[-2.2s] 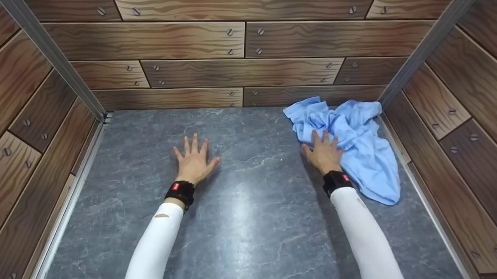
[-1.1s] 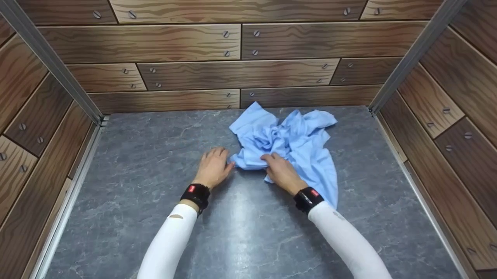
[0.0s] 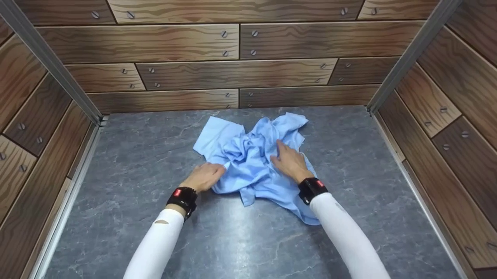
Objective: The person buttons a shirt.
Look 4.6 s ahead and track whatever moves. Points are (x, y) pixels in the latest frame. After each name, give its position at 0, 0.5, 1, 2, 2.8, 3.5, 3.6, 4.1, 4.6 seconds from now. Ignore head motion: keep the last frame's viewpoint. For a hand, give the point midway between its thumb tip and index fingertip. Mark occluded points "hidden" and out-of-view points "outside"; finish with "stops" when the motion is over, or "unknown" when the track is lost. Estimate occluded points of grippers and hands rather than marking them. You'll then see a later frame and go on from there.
light blue short-sleeved shirt: (258, 163) (254, 181) (255, 182) (257, 187) (258, 196) (255, 181) stops
left hand: (233, 173) (224, 172) (217, 152) (210, 166) (221, 160) (206, 128) (204, 121) (220, 159) unknown
right hand: (281, 151) (271, 169) (286, 141) (295, 160) (287, 158) (286, 121) (284, 117) (307, 144) (308, 150)

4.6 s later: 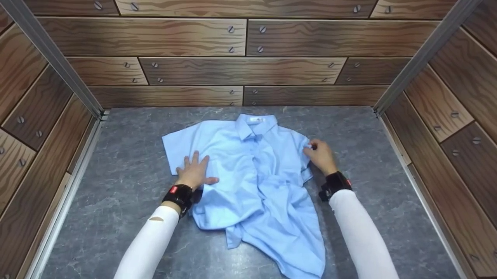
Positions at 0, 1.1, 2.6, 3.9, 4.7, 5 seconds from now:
light blue short-sleeved shirt: (256, 180) (256, 177) (256, 172) (254, 166) (250, 152) (250, 151)

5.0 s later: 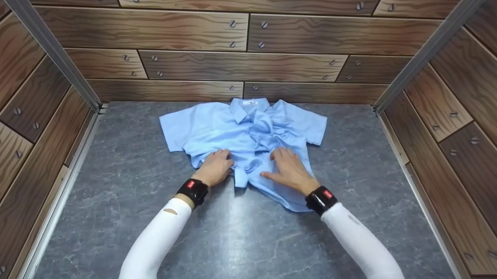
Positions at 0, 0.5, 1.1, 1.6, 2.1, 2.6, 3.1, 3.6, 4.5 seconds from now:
light blue short-sleeved shirt: (249, 147) (249, 142) (249, 141) (249, 144) (253, 181) stops
left hand: (240, 171) (238, 158) (242, 166) (243, 167) (246, 214) (261, 194) (263, 202) (262, 214) (247, 167)
right hand: (273, 172) (274, 174) (276, 164) (285, 165) (283, 210) (276, 198) (277, 195) (283, 192) (272, 166)

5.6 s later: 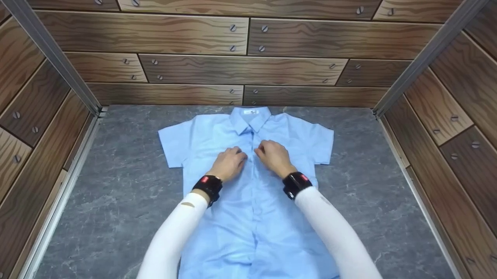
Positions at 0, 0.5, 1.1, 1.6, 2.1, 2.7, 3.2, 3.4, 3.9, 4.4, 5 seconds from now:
left hand: (252, 163) (257, 162) (256, 164) (255, 165) (262, 170) (261, 163) (260, 175) (260, 179) (262, 178) (257, 165) (212, 175)
right hand: (265, 155) (266, 154) (274, 142) (273, 156) (272, 167) (264, 185) (267, 201) (268, 198) (274, 168) unknown

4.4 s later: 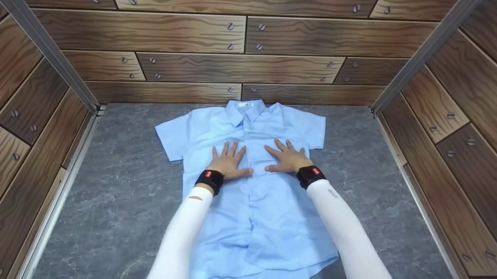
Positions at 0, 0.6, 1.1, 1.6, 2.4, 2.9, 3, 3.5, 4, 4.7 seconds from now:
light blue short-sleeved shirt: (251, 186) (250, 185) (250, 185) (249, 184) (251, 178) (251, 165) (251, 163) (249, 166) stops
left hand: (255, 163) (211, 172) (199, 190) (199, 194) (201, 174) (197, 151) (196, 147) (203, 173) (205, 187) (267, 202)

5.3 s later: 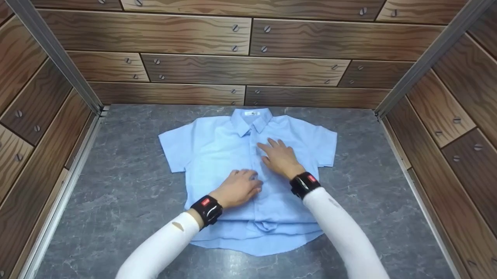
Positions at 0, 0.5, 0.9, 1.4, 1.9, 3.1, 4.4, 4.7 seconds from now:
light blue short-sleeved shirt: (255, 178) (255, 180) (256, 185) (255, 189) (256, 190) (257, 207) stops
left hand: (269, 191) (268, 189) (271, 203) (264, 186) (237, 167) (237, 185) (247, 160) (252, 159)
right hand: (267, 154) (254, 145) (254, 147) (266, 148) (287, 160) (290, 178) (257, 154) (256, 152)

